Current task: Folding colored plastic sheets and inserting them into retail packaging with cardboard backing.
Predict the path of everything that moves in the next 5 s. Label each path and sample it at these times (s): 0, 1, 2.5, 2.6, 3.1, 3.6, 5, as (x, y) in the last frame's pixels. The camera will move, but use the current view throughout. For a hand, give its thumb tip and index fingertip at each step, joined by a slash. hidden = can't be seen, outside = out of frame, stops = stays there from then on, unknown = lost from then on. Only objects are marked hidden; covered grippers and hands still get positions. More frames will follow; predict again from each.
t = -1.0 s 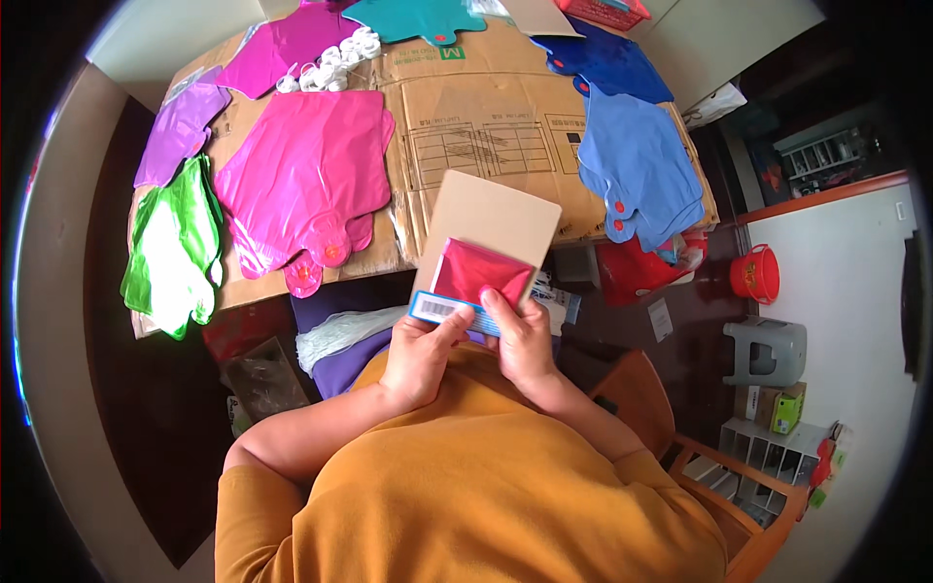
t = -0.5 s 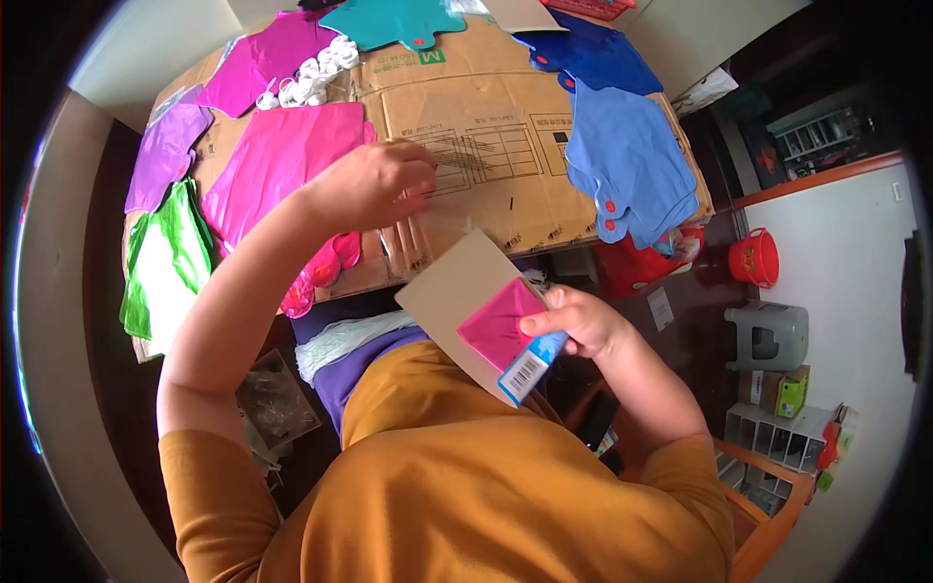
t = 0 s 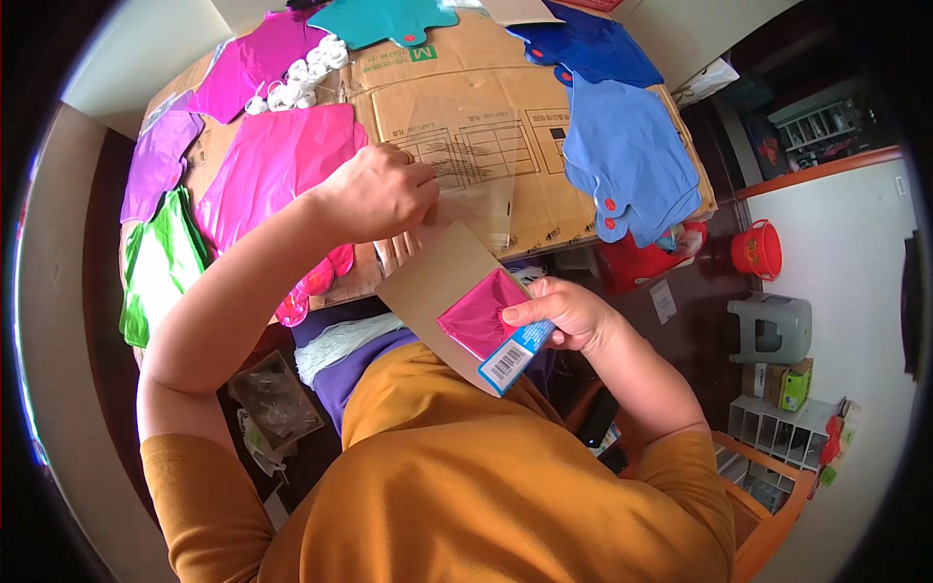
cardboard backing card with folded pink foil sheet: (466, 306) (478, 266) (467, 276) (468, 277) (467, 283) (462, 280) (459, 268)
clear plastic packaging bag: (461, 175) (465, 171) (453, 226) (455, 227) (456, 235) (452, 231) (454, 252)
left hand: (413, 203)/(416, 191) (421, 244)/(448, 214) (413, 272)/(435, 247) (414, 270)/(431, 249) (420, 258)/(422, 249) (444, 277)/(459, 245) (436, 285)/(452, 281)
right hand: (506, 309)/(501, 314) (499, 283)/(501, 299) (487, 288)/(479, 281) (489, 289)/(482, 282) (481, 297)/(477, 292) (473, 297)/(471, 293) (496, 329)/(493, 307)

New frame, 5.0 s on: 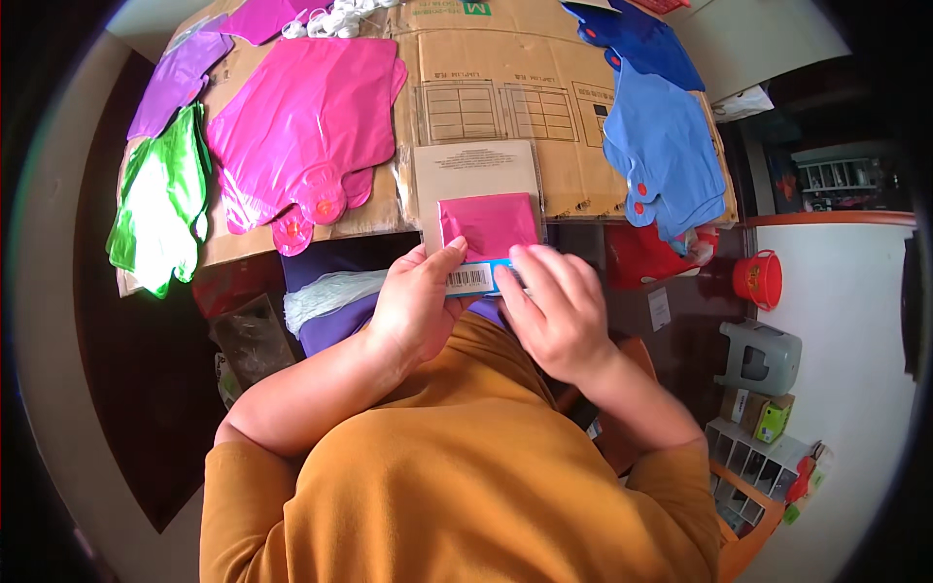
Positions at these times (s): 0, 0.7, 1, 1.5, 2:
cardboard backing card with folded pink foil sheet: (483, 222) (474, 191) (475, 190) (483, 200) (475, 188)
clear plastic packaging bag: (480, 204) (473, 179) (473, 178) (483, 187) (475, 176)
left hand: (454, 236)/(471, 235) (466, 233)/(485, 221) (446, 248)/(469, 230) (447, 245)/(466, 246) (449, 242)/(456, 243)
right hand: (512, 292)/(513, 267) (517, 251)/(509, 224) (505, 260)/(499, 233) (521, 252)/(510, 251) (515, 233)/(506, 252)

